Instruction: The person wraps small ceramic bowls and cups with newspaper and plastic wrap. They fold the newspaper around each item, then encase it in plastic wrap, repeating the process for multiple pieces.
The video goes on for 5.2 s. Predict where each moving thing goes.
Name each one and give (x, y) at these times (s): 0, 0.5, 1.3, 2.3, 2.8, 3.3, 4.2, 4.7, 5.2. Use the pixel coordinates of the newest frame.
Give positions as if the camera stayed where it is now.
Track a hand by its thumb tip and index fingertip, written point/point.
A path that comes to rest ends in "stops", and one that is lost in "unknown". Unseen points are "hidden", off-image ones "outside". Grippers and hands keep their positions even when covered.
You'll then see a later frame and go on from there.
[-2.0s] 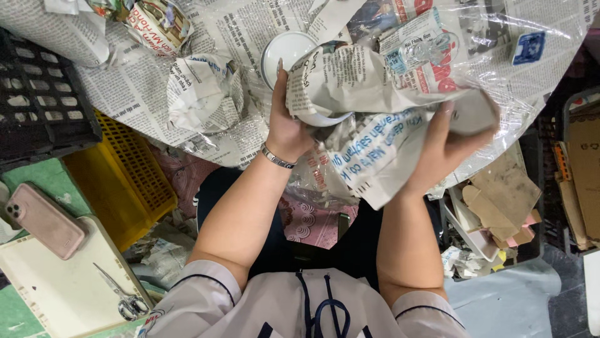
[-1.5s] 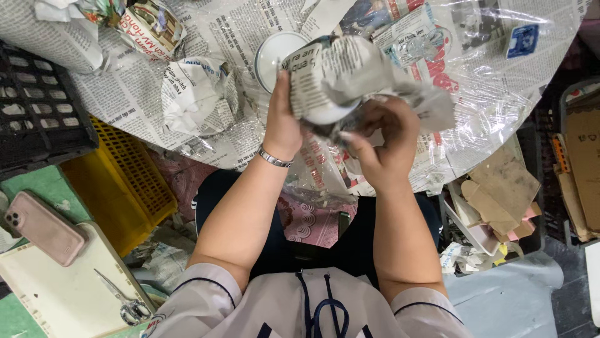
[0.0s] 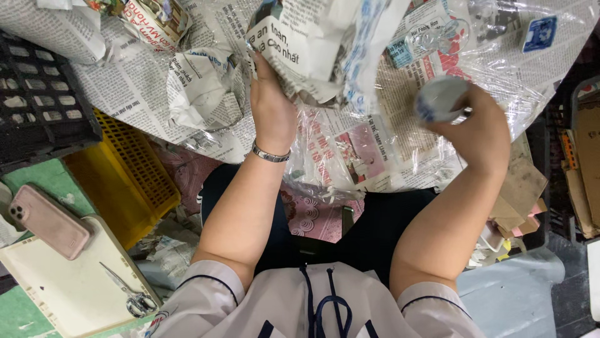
blue-and-white ceramic cup: (441, 100) (484, 59) hidden hidden hidden hidden hidden hidden hidden
newspaper sheet with red masthead: (323, 49) (327, 51) (396, 274) (382, 279) (376, 267) (376, 280) (381, 251) (385, 263) (395, 282)
left hand: (257, 63)/(288, 47) (304, 77)/(258, 41) (378, 319)/(368, 308) (377, 303)/(398, 266) (337, 268)/(371, 278) (333, 295)/(356, 305) (357, 246)/(345, 238) (385, 292)/(390, 276) (379, 300)/(395, 271)
right hand: (426, 129)/(454, 104) (450, 87)/(516, 55) (431, 282)/(430, 276) (389, 288)/(406, 266) (393, 295)/(387, 286) (390, 314)/(389, 302) (414, 258)/(408, 264) (412, 261)/(416, 270) (371, 310)/(387, 303)

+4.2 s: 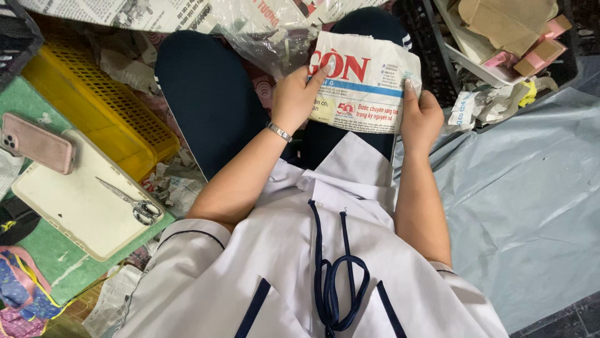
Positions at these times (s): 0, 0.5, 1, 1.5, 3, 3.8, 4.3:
newspaper sheet with red masthead: (364, 84) (364, 84) (376, 93) (372, 98) (368, 100) outside outside
left hand: (326, 70)/(319, 79) (363, 101)/(357, 68) (371, 135)/(374, 83) (338, 113)/(310, 74) (342, 96)/(323, 108) outside outside
right hand: (407, 86)/(406, 103) (403, 86)/(412, 99) (358, 136)/(368, 114) (371, 129)/(394, 107) (395, 111)/(406, 118) outside outside

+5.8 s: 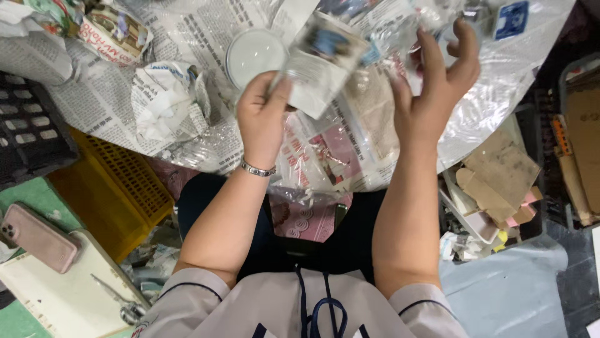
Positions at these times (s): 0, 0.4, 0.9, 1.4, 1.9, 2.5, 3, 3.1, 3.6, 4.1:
newspaper sheet with red masthead: (321, 64) (349, 12) (379, 38) (373, 30) stops
small clear glass: (431, 21) (426, 46) (415, 45) (408, 64) (370, 69) (360, 52) (349, 47) (349, 47) hidden hidden
left hand: (292, 84)/(291, 76) (351, 36)/(348, 38) (365, 66)/(344, 40) (304, 110)/(309, 90) (313, 113)/(318, 98) (323, 122)/(326, 106) (304, 111)/(311, 94) (278, 94)/(291, 79) (229, 73)/(249, 63) (236, 61)/(251, 52)
right hand: (388, 78)/(412, 43) (412, 66)/(420, 59) (397, 59)/(402, 50) (394, 69)/(432, 44) (364, 79)/(379, 59) (370, 69)/(382, 38) (340, 94)/(351, 55) (332, 75)/(343, 32) outside outside

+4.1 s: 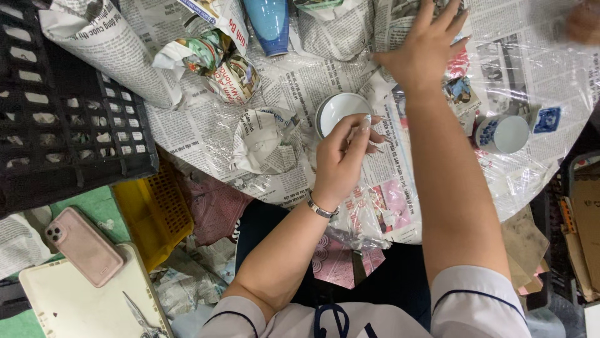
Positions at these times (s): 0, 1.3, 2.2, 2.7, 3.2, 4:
green ceramic bowl with spout: hidden hidden hidden (409, 194) (409, 182) (410, 163)
newspaper sheet with blue headline: (408, 23) (436, 170) (430, 192) (432, 192) (432, 166) (364, 128)
left hand: (365, 127)/(374, 120) (386, 149)/(388, 125) (402, 157)/(404, 139) (375, 152)/(378, 136) (373, 154)/(369, 133) (303, 136)/(315, 128)
right hand: (375, 56)/outside (471, 192)/(462, 159) (478, 160)/(456, 149) (497, 154)/(493, 143) (419, 249)/(428, 247) (442, 168)/(444, 152)

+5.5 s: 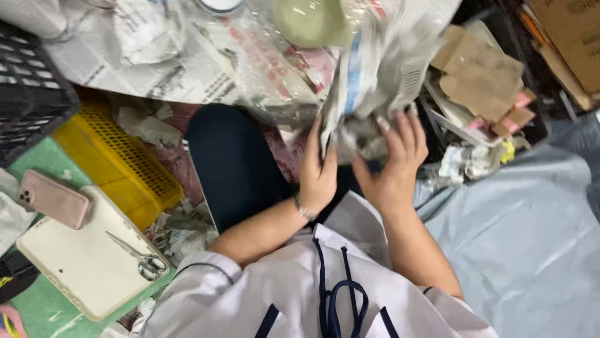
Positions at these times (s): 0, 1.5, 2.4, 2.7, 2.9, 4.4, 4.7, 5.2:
newspaper sheet with blue headline: (380, 80) (374, 178) (378, 136) (371, 148) (370, 145) (361, 164) (365, 160) (365, 158)
left hand: (333, 143)/(318, 113) (339, 201)/(340, 168) (303, 151)/(294, 123) (326, 149)/(316, 111) (318, 121)/(305, 85) (371, 170)/(360, 130) (356, 138)/(336, 102) (306, 138)/(285, 110)
right hand: (355, 151)/(387, 125) (423, 187)/(418, 190) (423, 173)/(416, 174) (415, 179)/(413, 186) (424, 180)/(418, 182) (395, 143)/(401, 119) (407, 132)/(411, 111) (360, 209)/(373, 183)

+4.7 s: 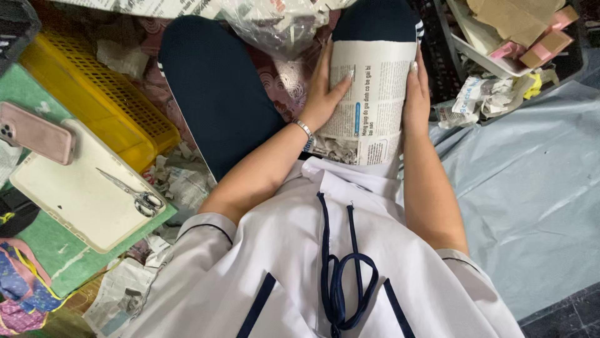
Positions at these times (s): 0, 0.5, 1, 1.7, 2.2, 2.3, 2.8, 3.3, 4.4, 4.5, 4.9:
newspaper sheet with blue headline: (364, 103) (362, 97) (350, 73) (373, 96) (367, 105) (368, 106) (368, 95) (364, 91) (376, 100) (379, 99) (427, 84)
left hand: (352, 77)/(330, 36) (296, 78)/(271, 47) (307, 131)/(302, 107) (313, 121)/(322, 126) (312, 125)/(313, 127) (308, 123)/(322, 126) (319, 100)/(321, 104) (318, 88)/(301, 81) (366, 136)/(350, 70) (366, 135)/(357, 75) (361, 118)/(358, 82)
right hand: (412, 65)/(417, 41) (358, 158)/(372, 125) (386, 132)/(378, 115) (401, 154)/(407, 128) (409, 132)/(403, 129) (415, 131)/(405, 128) (414, 115)/(410, 116) (406, 101)/(411, 109) (401, 112)/(413, 97) (405, 124)/(417, 114) (414, 152)/(415, 152)

